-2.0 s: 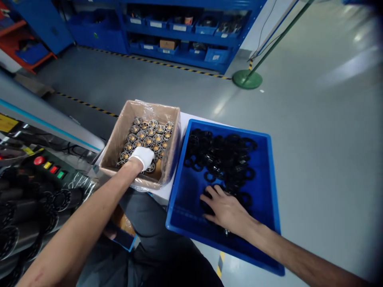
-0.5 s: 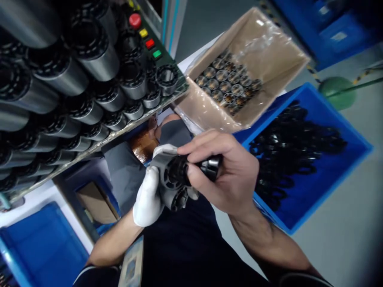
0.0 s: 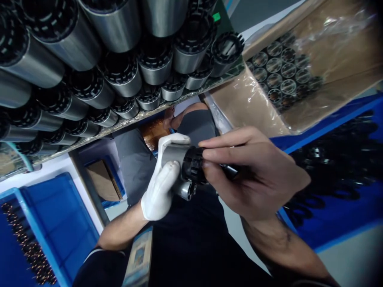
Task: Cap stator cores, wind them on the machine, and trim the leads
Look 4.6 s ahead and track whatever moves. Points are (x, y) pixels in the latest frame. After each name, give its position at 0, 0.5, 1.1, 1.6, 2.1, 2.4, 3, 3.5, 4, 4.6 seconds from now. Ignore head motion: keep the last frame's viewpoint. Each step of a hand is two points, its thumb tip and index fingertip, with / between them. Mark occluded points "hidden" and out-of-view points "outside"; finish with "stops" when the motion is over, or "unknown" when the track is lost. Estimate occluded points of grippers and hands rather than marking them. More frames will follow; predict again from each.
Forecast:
steel stator core: (177, 159) (166, 160) (153, 150) (155, 144) (168, 145) (171, 147) (195, 154) (211, 159) (242, 176) (193, 159)
steel stator core: (184, 189) (170, 189) (162, 177) (161, 171) (170, 173) (173, 175) (196, 180) (211, 179) (236, 193) (192, 177)
black plastic end cap: (193, 164) (180, 168) (158, 151) (163, 142) (176, 144) (179, 146) hidden hidden hidden hidden
black plastic end cap: (230, 170) (227, 168) (223, 165) (174, 170) (181, 174) (184, 175) hidden hidden hidden hidden
left hand: (170, 157)/(185, 142) (161, 160)/(177, 144) (152, 142)/(158, 138) (131, 128)/(161, 131) (155, 127)/(175, 133) (158, 131)/(174, 133) unknown
right hand: (200, 158)/(199, 162) (185, 162)/(179, 174) (231, 158)/(214, 162) (176, 181)/(174, 171) (186, 183)/(177, 175) (190, 185)/(181, 177) (194, 194)/(200, 163) outside (277, 135)/(285, 129) (271, 147)/(277, 143)

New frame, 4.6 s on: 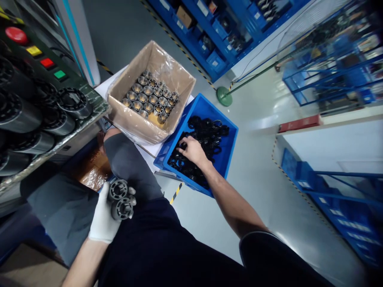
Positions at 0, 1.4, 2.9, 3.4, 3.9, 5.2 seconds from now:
steel stator core: (118, 191) (23, 276) hidden outside hidden hidden
steel stator core: (122, 209) outside hidden outside hidden hidden
black plastic end cap: (183, 146) (34, 270) hidden outside hidden hidden
black plastic end cap: hidden (60, 263) outside outside hidden hidden
left hand: (112, 184)/(126, 183) outside/(41, 235) unknown
right hand: (176, 147)/(178, 142) (53, 277)/(19, 275) outside unknown

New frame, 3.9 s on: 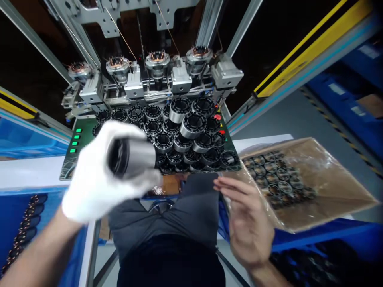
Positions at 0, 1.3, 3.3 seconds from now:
steel stator core: (134, 157) (134, 105) hidden
left hand: (158, 166)/(147, 137) (152, 122)/(142, 82) (104, 241)/(109, 221)
right hand: (227, 221)/(215, 194) (227, 164)/(225, 160) (72, 262)/(83, 185)

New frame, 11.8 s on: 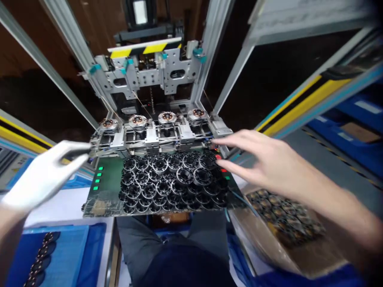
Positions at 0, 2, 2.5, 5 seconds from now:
copper-wound stator: (109, 124) (101, 205) (102, 188) (103, 192)
copper-wound stator: (138, 120) (117, 148) (114, 178) (114, 178)
copper-wound stator: (167, 117) hidden hidden (93, 211)
copper-wound stator: (198, 114) (198, 114) (198, 114) (159, 135)
left hand: (83, 157)/(88, 147) (104, 214)/(98, 211) (106, 193)/(106, 186) (98, 214)/(88, 214)
right hand: (217, 160)/(209, 143) (114, 157)/(120, 152) (113, 164)/(110, 159) (160, 148)/(164, 147)

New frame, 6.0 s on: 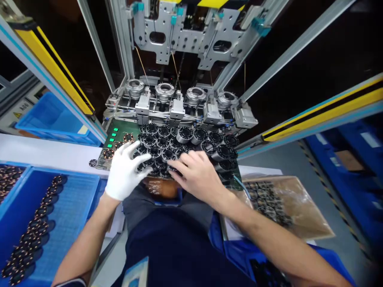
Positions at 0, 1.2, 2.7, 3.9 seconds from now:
capped steel stator: (142, 159) (143, 94) (166, 118) (171, 134)
capped steel stator: (175, 167) (183, 98) (201, 112) (203, 131)
left hand: (148, 165)/(148, 158) (149, 102)/(143, 88) (179, 133)/(159, 99) (180, 145)/(177, 122)
right hand: (171, 170)/(169, 166) (177, 109)/(181, 95) (189, 129)/(204, 95) (196, 157)/(198, 117)

